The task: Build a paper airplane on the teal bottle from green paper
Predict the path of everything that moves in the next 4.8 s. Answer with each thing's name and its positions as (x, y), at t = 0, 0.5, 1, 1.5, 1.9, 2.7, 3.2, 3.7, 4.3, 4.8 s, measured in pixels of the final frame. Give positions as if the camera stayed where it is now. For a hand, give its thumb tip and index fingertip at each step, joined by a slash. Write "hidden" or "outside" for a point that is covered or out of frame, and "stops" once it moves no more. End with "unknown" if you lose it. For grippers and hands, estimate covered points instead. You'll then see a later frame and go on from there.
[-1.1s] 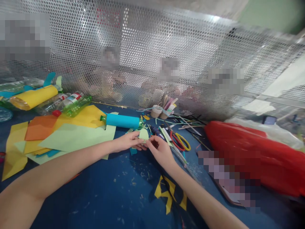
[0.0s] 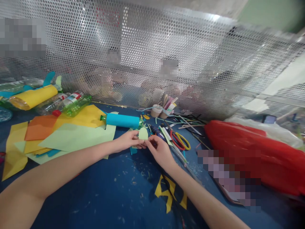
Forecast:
small folded light green paper cutout: (143, 134) (144, 133) (145, 132) (146, 133) (146, 132) (148, 132) (144, 134) (143, 139) (135, 138) (129, 141)
left hand: (147, 141)/(147, 139) (146, 140)/(144, 140) (146, 139)/(142, 142) (146, 141)/(142, 142) (146, 139)/(141, 140) (142, 130)/(144, 134) (145, 132)/(143, 134) (144, 135)/(144, 132) (133, 140)/(142, 133) (131, 137)/(135, 136)
right hand: (146, 140)/(148, 144) (146, 139)/(148, 144) (147, 138)/(149, 143) (146, 139)/(149, 144) (148, 138)/(149, 141) (151, 136)/(151, 140) (148, 139)/(149, 137) (149, 142)/(148, 141) (165, 129)/(167, 126) (171, 128)/(173, 130)

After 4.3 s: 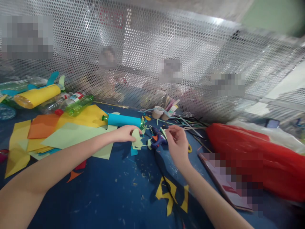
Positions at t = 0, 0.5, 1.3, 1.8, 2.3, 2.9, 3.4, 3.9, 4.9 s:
small folded light green paper cutout: (137, 139) (131, 142) stops
light green paper strip with rounded end: (164, 134) (164, 134) (158, 131) (149, 136) (150, 137) (148, 127) (144, 126) (139, 123) (137, 128)
red and yellow handled scissors: (189, 148) (189, 148) (189, 148) (189, 148) (189, 148) (189, 148) (179, 141) (173, 133) (156, 149)
left hand: (135, 140)/(143, 134) (132, 137)/(137, 137) (142, 126)/(142, 124) (143, 120)/(144, 127) (143, 133)/(145, 129) (143, 132)/(142, 128) (142, 133)/(146, 116) (139, 130)/(147, 116) (132, 140)/(147, 119)
right hand: (167, 131)/(169, 128) (173, 130)/(175, 132) (166, 133)/(164, 133) (156, 137)/(156, 137) (154, 140)/(153, 142) (178, 136)/(180, 136) (178, 142)/(180, 145) (171, 129)/(165, 144) (154, 146)/(161, 160)

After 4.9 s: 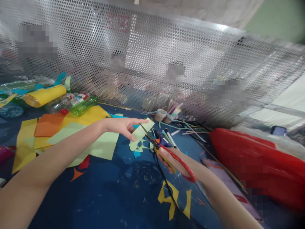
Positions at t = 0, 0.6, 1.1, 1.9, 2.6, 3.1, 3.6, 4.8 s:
light green paper strip with rounded end: (142, 130) (142, 132) (143, 131) (142, 131) (142, 131) (141, 131) (142, 139) (142, 133)
red and yellow handled scissors: (161, 151) (161, 153) (161, 152) (161, 153) (161, 152) (162, 150) (187, 146) (185, 149)
left hand: (136, 142)/(150, 121) (135, 144)/(152, 123) (134, 145)/(152, 124) (134, 146)/(152, 123) (133, 144)/(152, 122) (133, 143)/(150, 121) (136, 150)/(152, 128) (144, 137)/(150, 129)
right hand: (157, 149)/(164, 163) (155, 151)/(163, 165) (156, 150)/(163, 164) (155, 150)/(162, 165) (155, 149)/(166, 163) (156, 155)/(169, 163) (183, 144)/(188, 149) (186, 138)/(183, 135)

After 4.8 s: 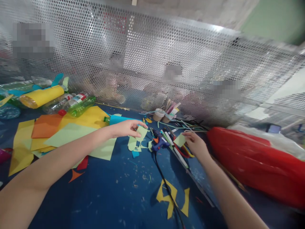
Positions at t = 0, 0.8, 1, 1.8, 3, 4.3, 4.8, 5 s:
small folded light green paper cutout: (132, 144) (132, 144) (132, 144) (128, 141) (127, 152) (133, 148) (139, 145) (138, 144)
light green paper strip with rounded end: (141, 133) (146, 136) (148, 142) (143, 153) (138, 161) (140, 172) stops
square light green paper offcut: (180, 140) (173, 138) (170, 137) stops
dark blue hot glue gun: (159, 142) (159, 142) (159, 142) (159, 142) (159, 142) (155, 142) (154, 140) (153, 138)
left hand: (142, 137)/(148, 129) (145, 138)/(143, 131) (149, 141)/(144, 136) (127, 140)/(133, 146) (132, 154)/(136, 153) (136, 149)/(141, 147) (142, 150)/(147, 138) (141, 150)/(149, 137)
right hand: (184, 137)/(181, 135) (159, 136)/(163, 136) (150, 142)/(156, 143) (145, 150)/(143, 149) (137, 157)/(138, 157) (154, 143)/(158, 150) (154, 139)/(154, 143) (155, 139)/(156, 140)

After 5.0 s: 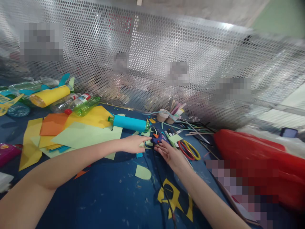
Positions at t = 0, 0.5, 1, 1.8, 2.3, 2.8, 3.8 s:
small folded light green paper cutout: (142, 144) (142, 144) (141, 142) (134, 141) (134, 141) (135, 141) (140, 135)
dark blue hot glue gun: (158, 139) (160, 139) (171, 136) (158, 144) (156, 147) (162, 142) (162, 143)
left hand: (145, 150)/(153, 137) (145, 149)/(151, 141) (144, 143)/(146, 140) (133, 142)/(138, 140) (133, 142)/(138, 140) (133, 144)/(138, 141) (144, 139)/(142, 137)
right hand: (159, 140)/(160, 141) (158, 141)/(160, 143) (164, 139)/(166, 138) (155, 152)/(155, 153) (150, 152)/(152, 160) (157, 145)/(159, 154) (163, 138)/(165, 156)

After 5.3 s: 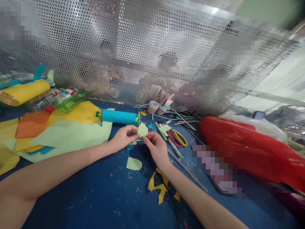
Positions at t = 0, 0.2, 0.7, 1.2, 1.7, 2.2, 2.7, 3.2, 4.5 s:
small folded light green paper cutout: (143, 130) (142, 130) (143, 131) (144, 130) (144, 133) (145, 131) (144, 131) (144, 131) (135, 124)
left hand: (141, 136)/(138, 134) (141, 136)/(139, 135) (141, 138)/(140, 135) (142, 136)/(141, 134) (140, 137)/(141, 134) (141, 132)/(141, 132) (142, 136)/(140, 133) (142, 133)/(140, 133) (137, 129)/(133, 126)
right hand: (143, 137)/(146, 137) (144, 136)/(146, 137) (143, 137)/(144, 136) (143, 137)/(144, 136) (143, 137)/(143, 135) (143, 136)/(143, 134) (143, 135)/(143, 136) (143, 136)/(143, 135) (148, 136)/(154, 145)

